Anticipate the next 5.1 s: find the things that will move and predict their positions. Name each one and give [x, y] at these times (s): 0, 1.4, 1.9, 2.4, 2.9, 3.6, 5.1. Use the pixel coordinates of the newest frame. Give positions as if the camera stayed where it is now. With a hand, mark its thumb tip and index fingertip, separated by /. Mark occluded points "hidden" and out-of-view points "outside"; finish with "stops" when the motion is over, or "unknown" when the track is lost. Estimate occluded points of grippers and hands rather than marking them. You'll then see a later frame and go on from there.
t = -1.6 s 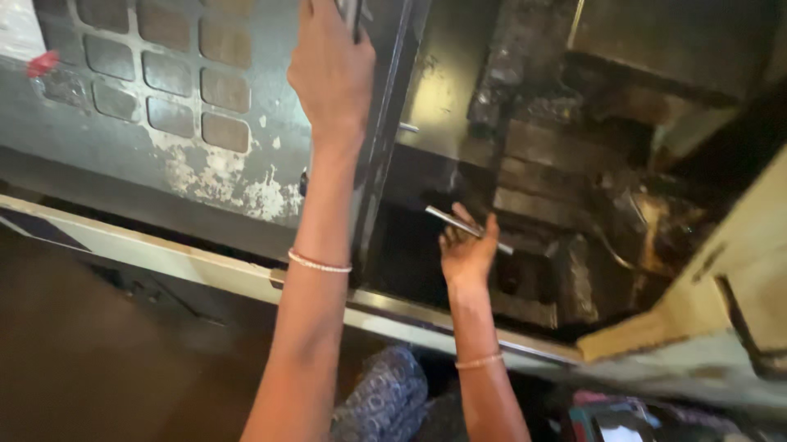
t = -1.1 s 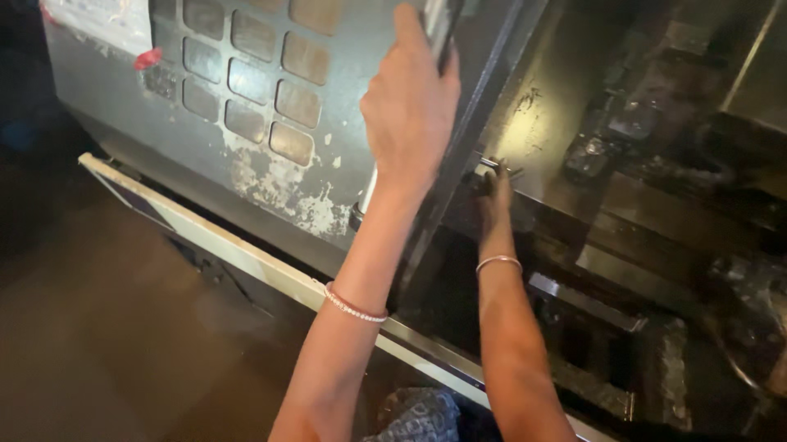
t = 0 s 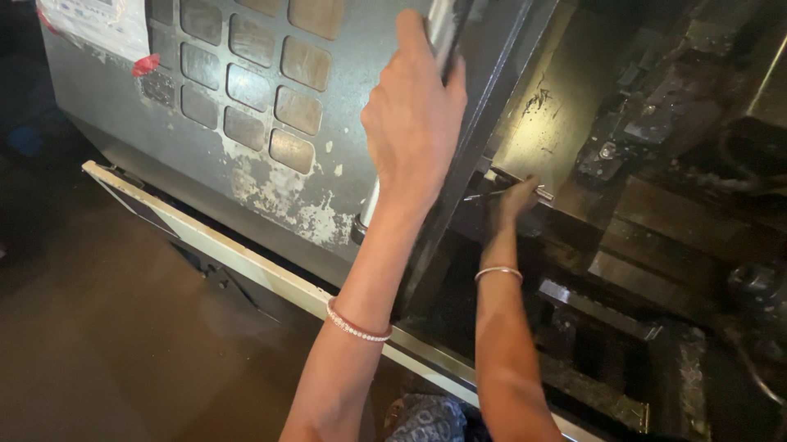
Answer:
grey sliding machine door with window grid: [285, 150] [295, 154] [297, 157] [289, 176] [308, 229] [582, 344] hidden
shiny steel rod: [489, 194] [501, 169] [502, 171] [504, 179] [504, 179] hidden hidden
shiny steel rod: [521, 183] [526, 210] [529, 211] [515, 291] outside hidden outside
left hand: [456, 56]/[419, 40] [455, 60]/[414, 32] [454, 58]/[413, 28] [448, 131]/[430, 97] [432, 230]/[414, 221] outside unknown
right hand: [540, 166]/[525, 165] [520, 169]/[529, 167] [520, 170]/[527, 167] [522, 244]/[521, 243] outside outside outside

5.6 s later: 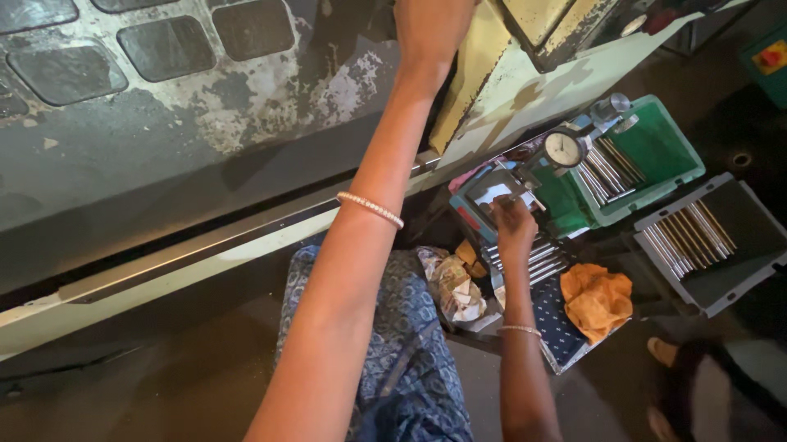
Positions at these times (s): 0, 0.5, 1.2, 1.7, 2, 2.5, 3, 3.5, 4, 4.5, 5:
grey sliding machine door with window grid: hidden [233, 83] [232, 79] [230, 78] [229, 77] [227, 77] [228, 74] [230, 73] [231, 65] [225, 71] [204, 97]
shiny steel rod: [520, 199] [521, 193] [524, 187] [525, 189] [523, 189] [523, 185] [526, 186] [545, 187] [533, 183] [491, 248] [542, 258]
square metal gauge block: hidden hidden hidden hidden hidden hidden hidden hidden hidden [479, 250] [505, 248]
right hand: [495, 205]/[499, 199] [495, 205]/[499, 199] [503, 187]/[508, 182] [501, 194]/[506, 189] [490, 212]/[494, 205] [500, 191]/[505, 187] [503, 183]/[510, 176] [528, 184]/[545, 180] [531, 193]/[541, 176] [482, 249]/[493, 238] [513, 256]/[507, 256]

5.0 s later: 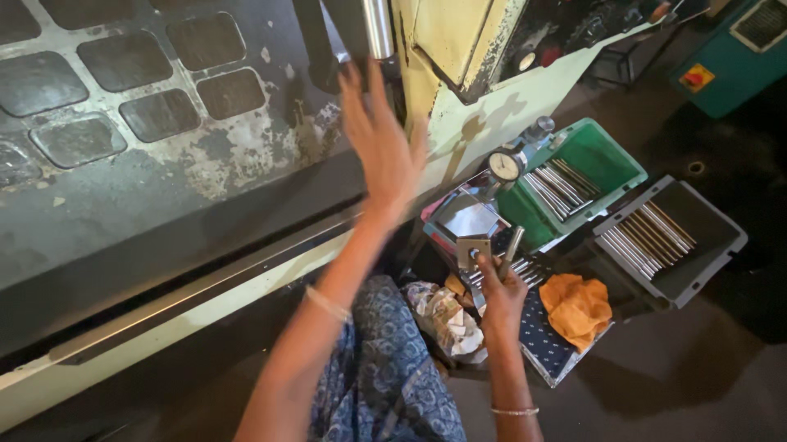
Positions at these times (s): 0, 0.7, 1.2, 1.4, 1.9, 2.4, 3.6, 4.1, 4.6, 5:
shiny steel rod: [507, 258] [423, 272] [405, 276] [403, 277] [406, 281] [415, 289] [434, 277] [446, 265] [401, 276] [413, 278]
square metal gauge block: [473, 253] [395, 296] [394, 287] [390, 291] [387, 293] [402, 298] [379, 255] [406, 283] [402, 275] [415, 281]
left hand: [422, 123]/[373, 83] [373, 266]/[385, 277] [378, 266]/[394, 270] [381, 268]/[396, 271] [384, 271]/[396, 272] [396, 270]/[412, 273] [356, 258]/[371, 247] [392, 270]/[405, 283] [390, 261]/[403, 280] [405, 268]/[419, 283]
right hand: [481, 259]/[477, 261] [411, 285]/[407, 291] [418, 285]/[415, 278] [415, 287]/[414, 278] [414, 298]/[415, 283] [416, 302]/[408, 286] [416, 286]/[412, 286] [427, 274]/[423, 277] [407, 289]/[412, 276] [423, 292]/[419, 302]

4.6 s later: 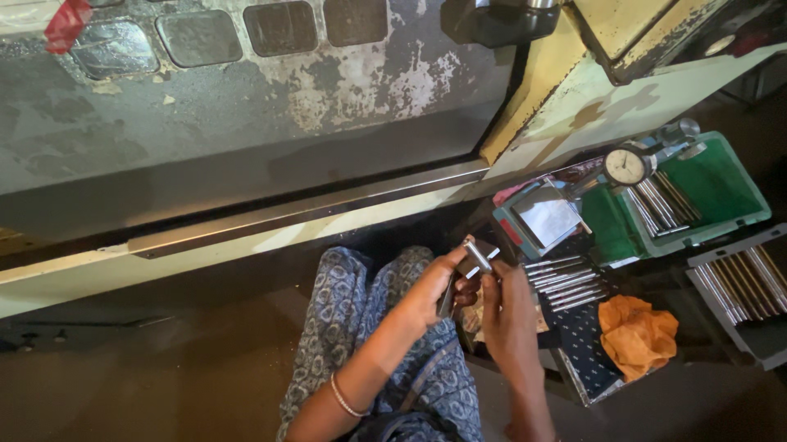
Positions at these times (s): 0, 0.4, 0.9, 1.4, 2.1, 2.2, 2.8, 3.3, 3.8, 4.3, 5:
shiny steel rod: [483, 262] [491, 266] [518, 256] [469, 268] [598, 198] [589, 186] [637, 201] [655, 200] [655, 208] [655, 208] hidden
shiny steel rod: hidden hidden hidden hidden hidden hidden hidden [593, 297] [592, 298] [598, 280] [587, 293]
square metal gauge block: [476, 259] [488, 268] [484, 275] [460, 258] [485, 255] [487, 254] [517, 258] hidden hidden hidden hidden
left hand: [467, 241]/[477, 265] [481, 253]/[491, 272] [477, 249]/[490, 263] [451, 225]/[468, 237] [483, 235]/[488, 233] [485, 237]/[489, 237] [520, 242]/[525, 242] [533, 258]/[537, 258] [549, 262]/[549, 280] [552, 274]/[549, 273] [580, 298]/[593, 283]
right hand: [490, 278]/[496, 265] [501, 284]/[492, 293] [502, 264]/[500, 267] [467, 275]/[479, 264] [586, 199]/[597, 195] [584, 197]/[594, 192] [633, 206]/[650, 198] [653, 192]/[650, 200] [601, 260]/[611, 262] [610, 287]/[631, 278] [606, 297]/[583, 287]

